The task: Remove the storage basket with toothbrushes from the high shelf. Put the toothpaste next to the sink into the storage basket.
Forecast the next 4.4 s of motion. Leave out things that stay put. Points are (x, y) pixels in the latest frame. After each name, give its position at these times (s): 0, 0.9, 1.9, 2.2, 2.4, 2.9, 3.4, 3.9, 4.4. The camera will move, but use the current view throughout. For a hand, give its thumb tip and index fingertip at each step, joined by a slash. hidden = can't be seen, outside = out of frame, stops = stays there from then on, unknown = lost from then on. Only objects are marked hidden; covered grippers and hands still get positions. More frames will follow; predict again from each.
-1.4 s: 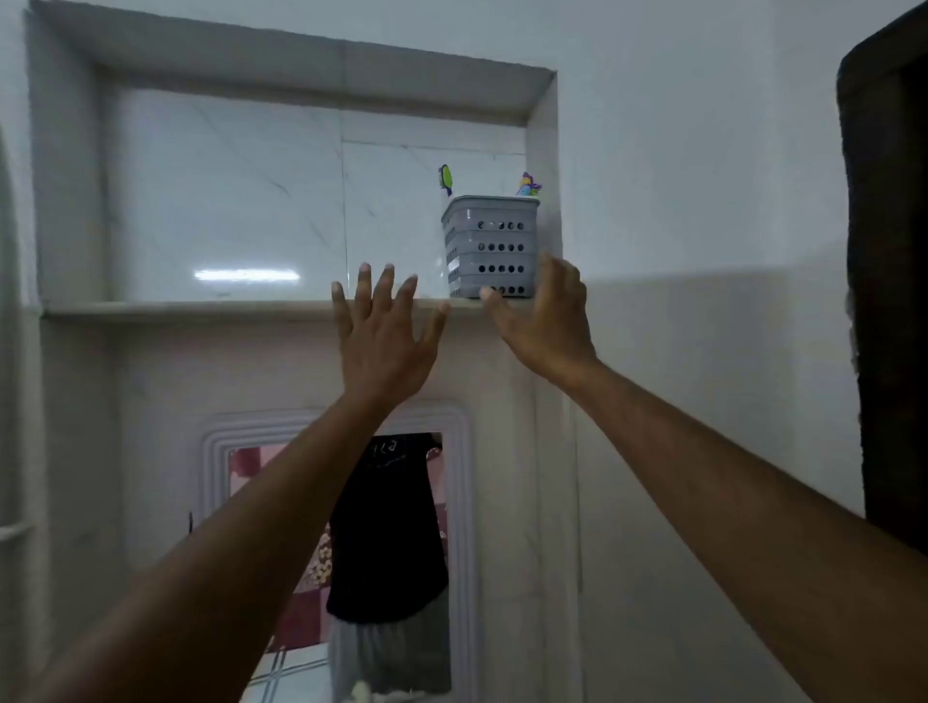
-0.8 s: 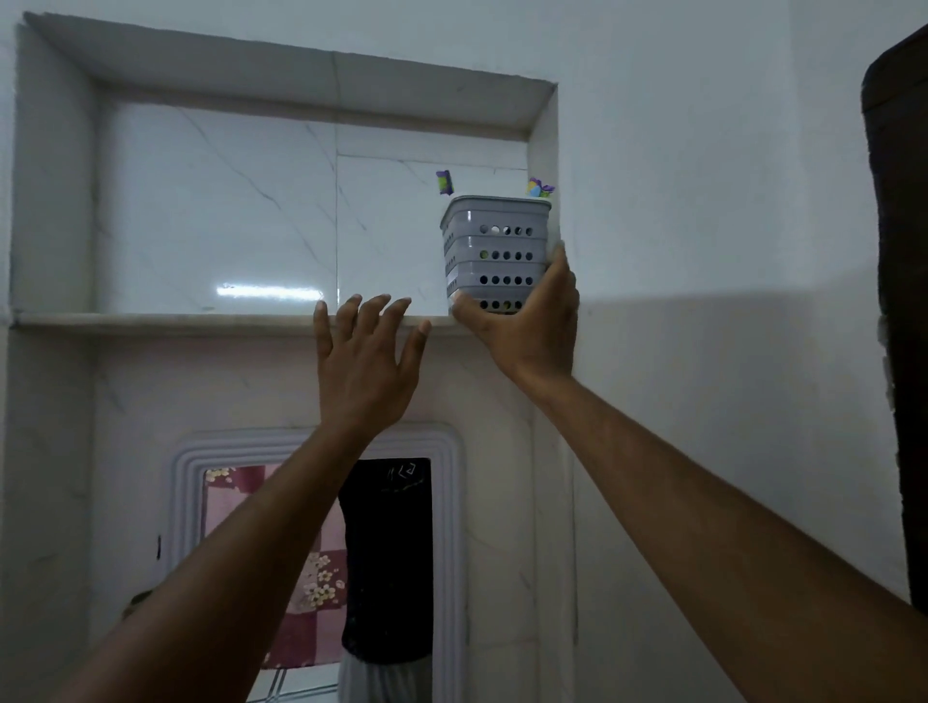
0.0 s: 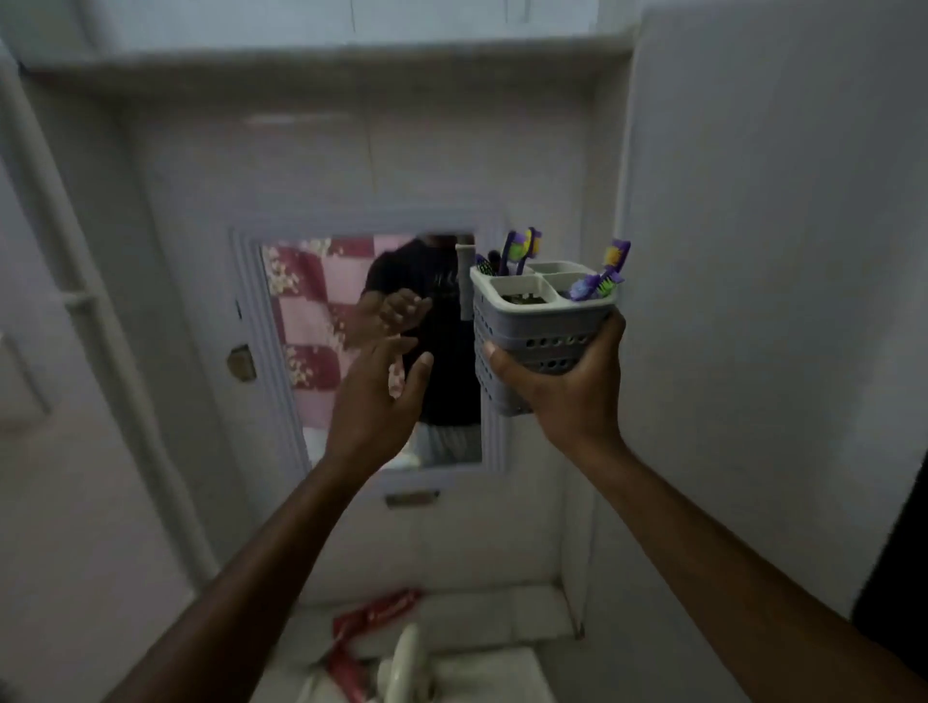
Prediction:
gray perforated toothbrush basket: (541, 333) (470, 665) (473, 670) (481, 667) (484, 665) (474, 659) (472, 659) (470, 652) (488, 655)
red and purple toothpaste tube: (345, 673) (340, 671) (444, 568) (483, 604) (491, 621) (480, 617) (477, 614) (476, 607) (491, 607)
orange-red toothpaste tube: (377, 613) (377, 613) (377, 613) (377, 613) (377, 613) (377, 613) (370, 608) (379, 572) (457, 608)
left hand: (427, 356)/(417, 345) (364, 676)/(350, 701) (461, 569)/(447, 562) (478, 574)/(473, 575) (445, 574)/(442, 577) (360, 625)/(360, 628) (358, 623)/(346, 619) (394, 542)/(389, 542) (461, 578)/(455, 578)
right hand: (492, 347)/(576, 300) (440, 695)/(498, 638) outside/(506, 657) (442, 698)/(504, 664) (444, 689)/(507, 656) (440, 694)/(502, 646) (442, 696)/(499, 645) (432, 683)/(498, 647) (449, 683)/(510, 640)

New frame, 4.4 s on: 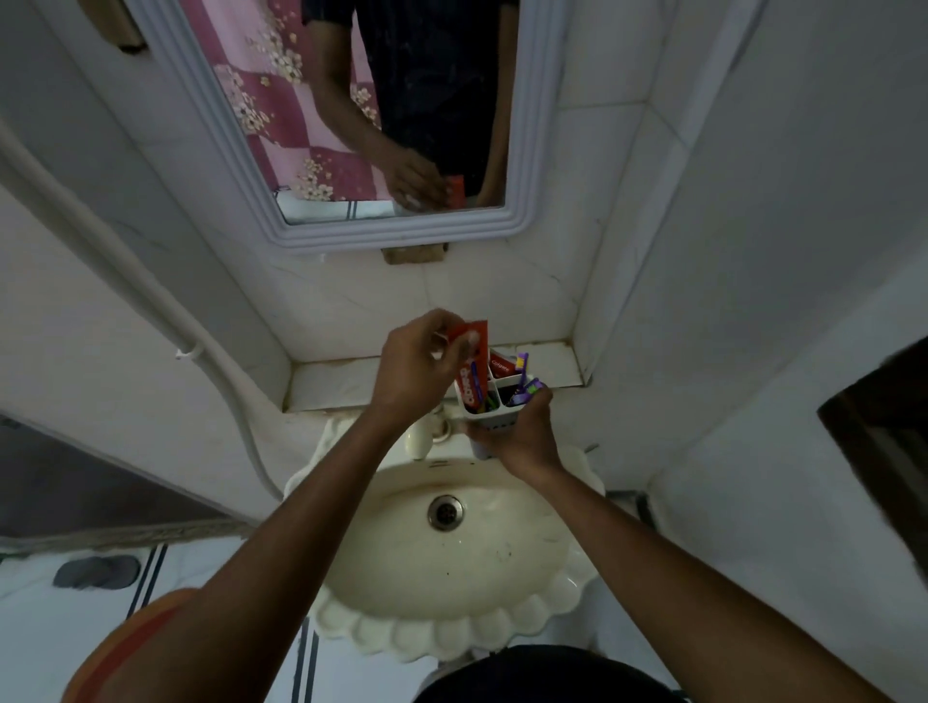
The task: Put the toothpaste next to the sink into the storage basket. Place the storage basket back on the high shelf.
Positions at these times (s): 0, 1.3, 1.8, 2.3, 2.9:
gray perforated toothbrush basket: (497, 403) (490, 398) (543, 282) outside hidden
red and purple toothpaste tube: (502, 364) (498, 360) (553, 216) outside hidden
orange-red toothpaste tube: (471, 365) (470, 380) (512, 238) hidden hidden
left hand: (471, 337)/(465, 337) (432, 342)/(423, 335) (440, 265)/(417, 236) outside unknown
right hand: (459, 425)/(518, 391) (454, 411)/(516, 376) (495, 287)/(585, 236) outside unknown

